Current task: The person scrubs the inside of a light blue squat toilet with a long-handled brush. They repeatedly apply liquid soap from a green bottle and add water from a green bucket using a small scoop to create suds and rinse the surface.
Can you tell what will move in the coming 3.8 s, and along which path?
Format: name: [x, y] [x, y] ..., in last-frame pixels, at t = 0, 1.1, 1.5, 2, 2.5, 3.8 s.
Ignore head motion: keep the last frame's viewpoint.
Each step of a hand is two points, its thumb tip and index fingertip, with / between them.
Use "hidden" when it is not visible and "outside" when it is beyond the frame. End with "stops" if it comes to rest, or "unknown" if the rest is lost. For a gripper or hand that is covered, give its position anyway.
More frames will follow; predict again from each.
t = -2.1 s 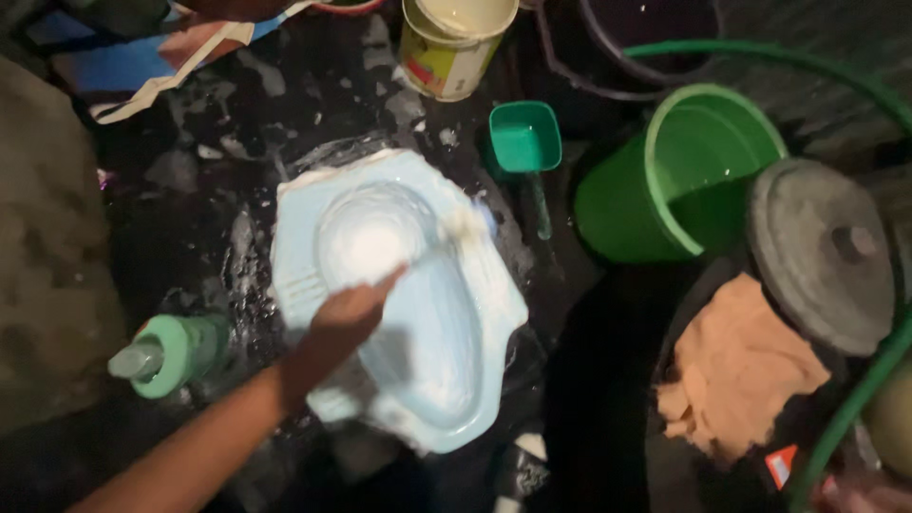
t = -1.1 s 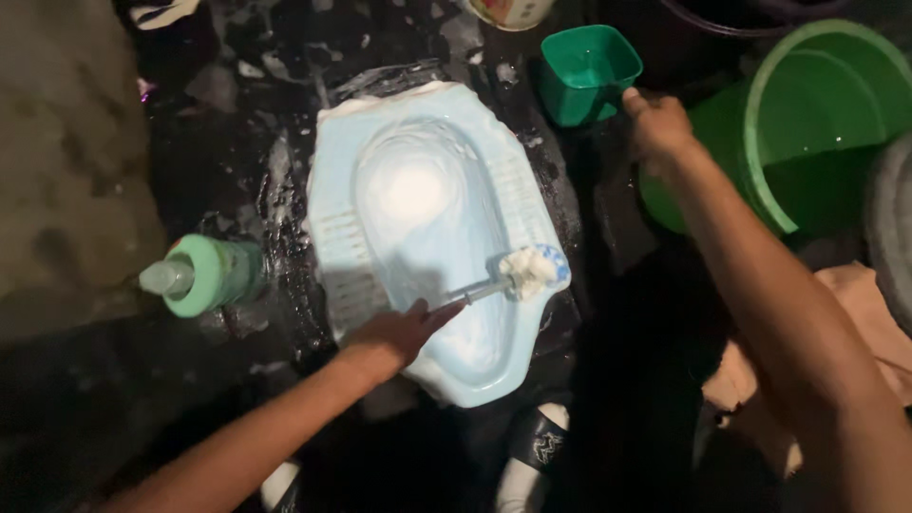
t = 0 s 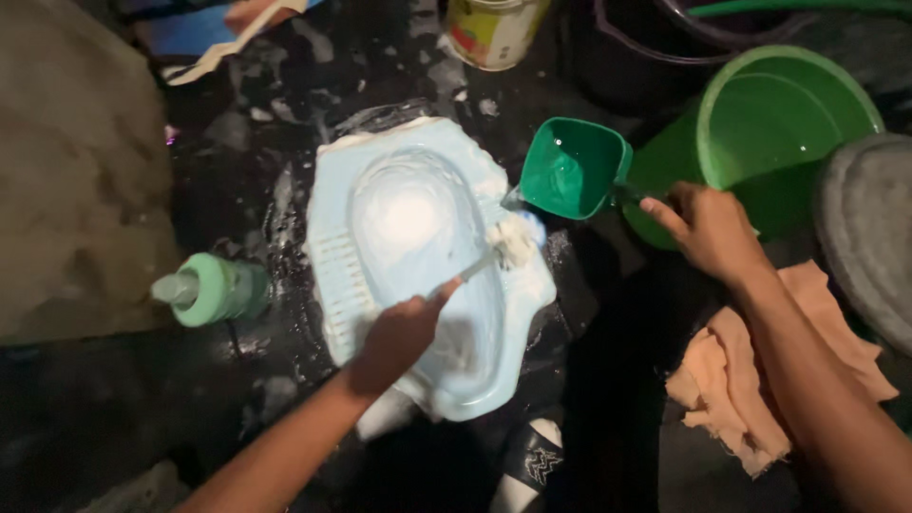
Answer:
toilet brush with blue and white bristles: [477, 266] [486, 259] [474, 245] [485, 284] [490, 272] [393, 193]
left hand: [422, 310]/[452, 280] [434, 291]/[458, 265] [423, 290]/[446, 258] [420, 301]/[453, 269] [435, 290]/[458, 260] [361, 251]/[376, 205]

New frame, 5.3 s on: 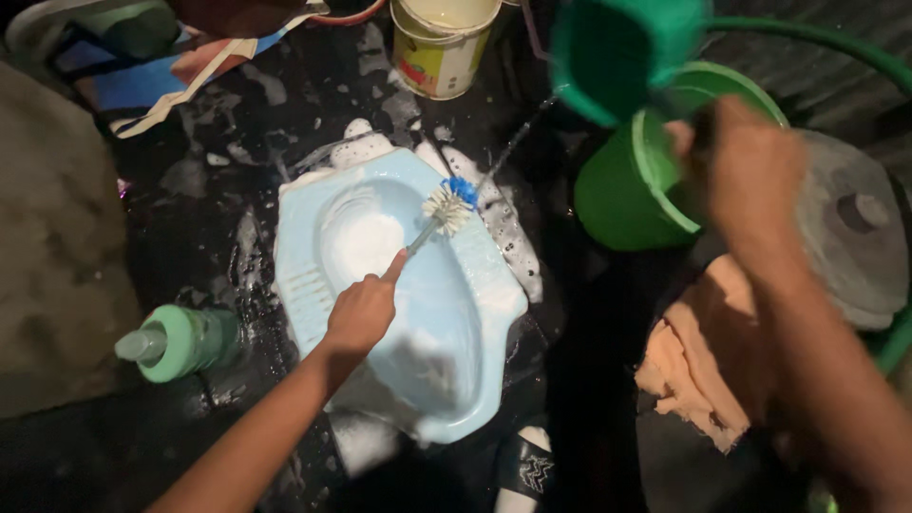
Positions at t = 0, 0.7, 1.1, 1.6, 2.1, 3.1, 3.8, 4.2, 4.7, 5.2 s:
toilet brush with blue and white bristles: [422, 238] [406, 288] [383, 315] [422, 372] [426, 371] [382, 244] [455, 232] stops
green plastic water scoop: [627, 54] [713, 123] [697, 153] [687, 138] [686, 139] [678, 138] stops
left hand: [379, 297]/[398, 251] [363, 345]/[380, 298] [358, 355]/[369, 321] [384, 427]/[399, 381] [402, 416]/[408, 378] [378, 291]/[374, 277] [145, 331]/[125, 344] [131, 335]/[111, 316] [211, 335]/[124, 331] [214, 330]/[155, 321]
right hand: [669, 132]/[710, 131] [732, 137]/[771, 140] [714, 166]/[746, 175] [707, 160]/[722, 163] [711, 165]/[715, 165] [453, 298]/[444, 276] [516, 270]/[506, 242] stops

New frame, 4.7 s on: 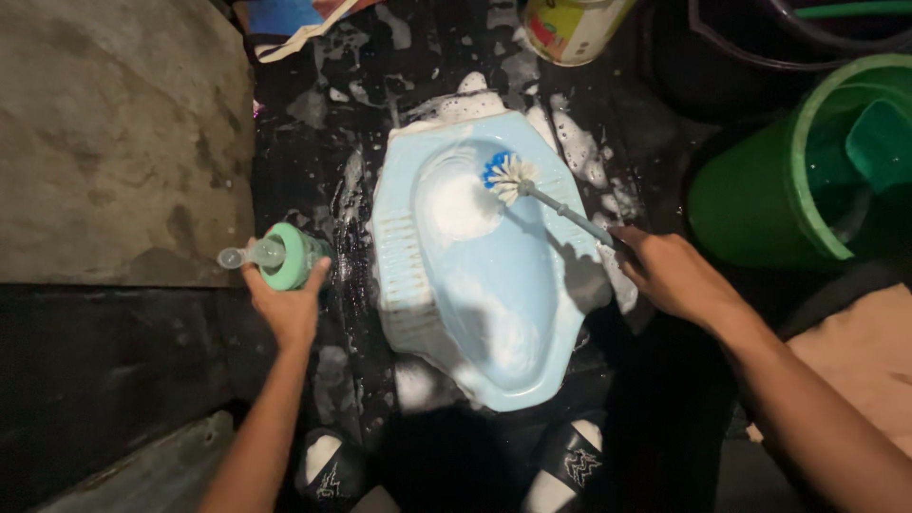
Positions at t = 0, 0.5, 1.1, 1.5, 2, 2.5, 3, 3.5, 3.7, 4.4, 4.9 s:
toilet brush with blue and white bristles: [563, 211] [561, 213] [545, 265] [489, 237] [536, 287] [538, 308] [559, 258] [538, 212] [521, 235] [532, 232] [535, 192]
left hand: [314, 261]/[248, 241] [316, 257]/[270, 238] [284, 224]/[269, 201] [290, 220]/[282, 206] [281, 201]/[258, 187] [300, 252]/[272, 234] stops
right hand: [621, 266]/[611, 229] [621, 264]/[610, 226] [607, 286]/[583, 268] [543, 258]/[519, 245] [596, 292]/[566, 280] [586, 314]/[579, 311] [627, 300]/[612, 286] [600, 220]/[586, 219] [562, 242]/[562, 239] [560, 230]/[554, 230] [560, 229]/[551, 226]

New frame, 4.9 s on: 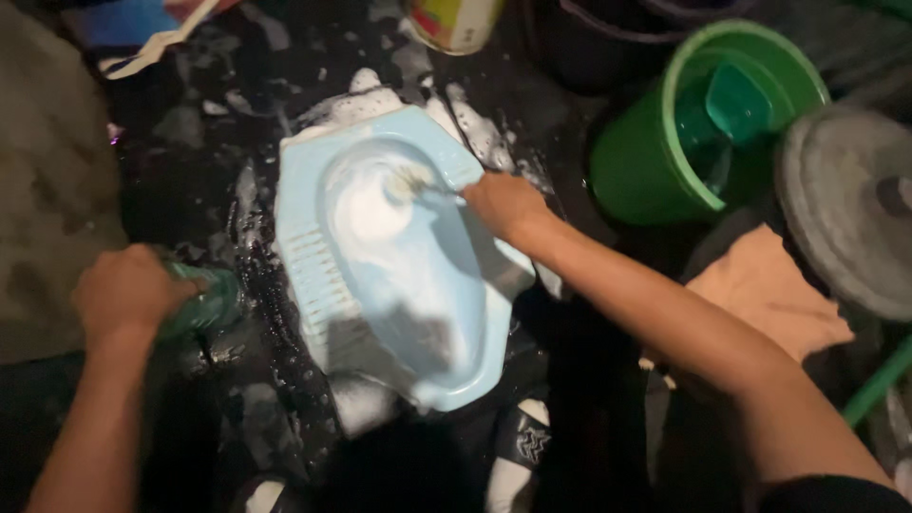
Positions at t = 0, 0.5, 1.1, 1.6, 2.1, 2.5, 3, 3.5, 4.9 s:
toilet brush with blue and white bristles: [442, 191] [422, 191] [374, 233] [393, 233] [387, 215] [396, 286] [392, 203] [403, 211] [414, 258]
left hand: [200, 293]/[158, 279] [208, 285]/[170, 265] [207, 282]/[169, 260] [210, 283]/[173, 263] [212, 288]/[173, 273] [211, 287]/[173, 270] [209, 286]/[171, 274] [213, 277]/[198, 267] [366, 279]/[349, 284]
right hand: [472, 224]/[464, 223] [476, 218]/[441, 202] [437, 236]/[421, 217] [452, 230]/[462, 222] [439, 238]/[453, 232] [432, 248]/[443, 228] [413, 230]/[426, 251] [401, 240]/[399, 274] [612, 75]/[598, 96]

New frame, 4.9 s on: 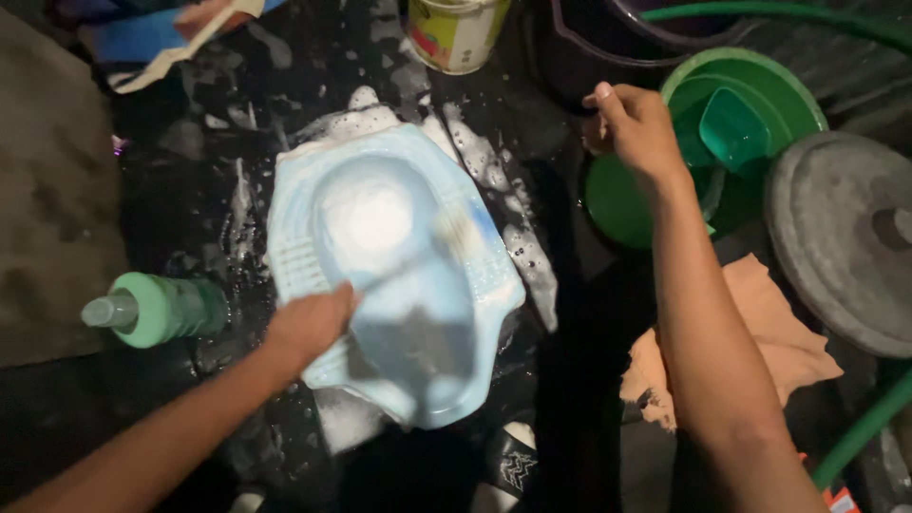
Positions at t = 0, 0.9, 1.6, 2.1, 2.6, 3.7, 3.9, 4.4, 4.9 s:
toilet brush with blue and white bristles: [402, 266] [375, 203] [396, 239] [391, 266] [414, 281] [394, 250] [414, 308] [406, 305] [389, 251]
left hand: [351, 287]/[335, 292] [358, 268]/[341, 276] [364, 319]/[366, 300] [383, 365]/[383, 342] [386, 365]/[397, 322] [394, 292]/[388, 281] [394, 360]/[390, 374] [381, 359]/[389, 324] [371, 307]/[368, 273]
right hand: [599, 83]/[587, 105] [592, 85]/[579, 108] [585, 87]/[572, 111] [577, 95]/[565, 117] [563, 103]/[556, 124] [562, 101]/[555, 117] [570, 100]/[561, 116] [575, 94]/[565, 111] [570, 104]/[564, 117]

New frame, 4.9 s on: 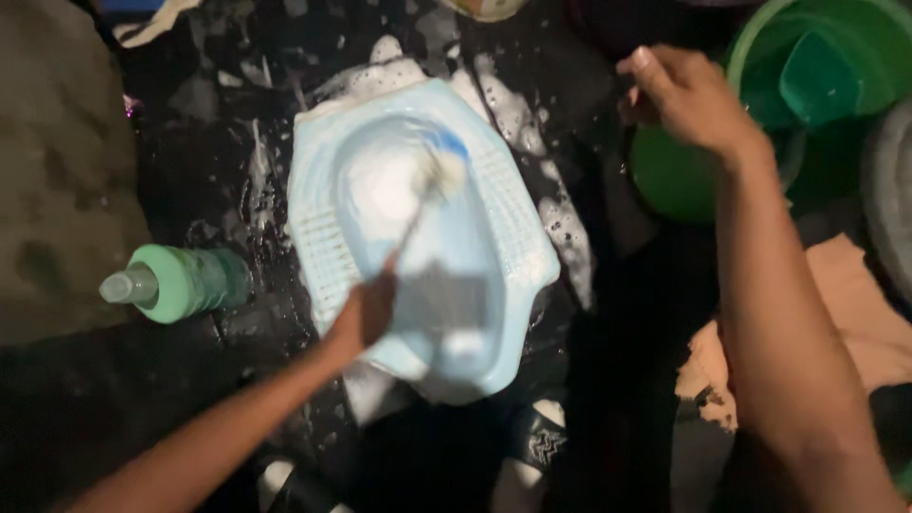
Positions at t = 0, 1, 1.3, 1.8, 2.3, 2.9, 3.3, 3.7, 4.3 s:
toilet brush with blue and white bristles: [413, 222] [489, 297] [410, 164] [451, 194] [410, 167] [369, 230] [394, 213] [416, 284] [402, 255]
left hand: [393, 282]/[391, 246] [408, 288]/[439, 253] [370, 243]/[391, 190] [404, 248]/[410, 198] [422, 272]/[423, 269] [147, 190]/[115, 187] [164, 218]/[131, 218] [173, 221]/[146, 230] [182, 238]/[148, 237]
right hand: [634, 58]/[622, 73] [642, 57]/[626, 74] [636, 69]/[624, 85] [579, 117]/[606, 105] [414, 199]/[423, 209] [399, 221]/[417, 213] [425, 231]/[446, 217] [424, 255]/[428, 233] [422, 254]/[432, 239]

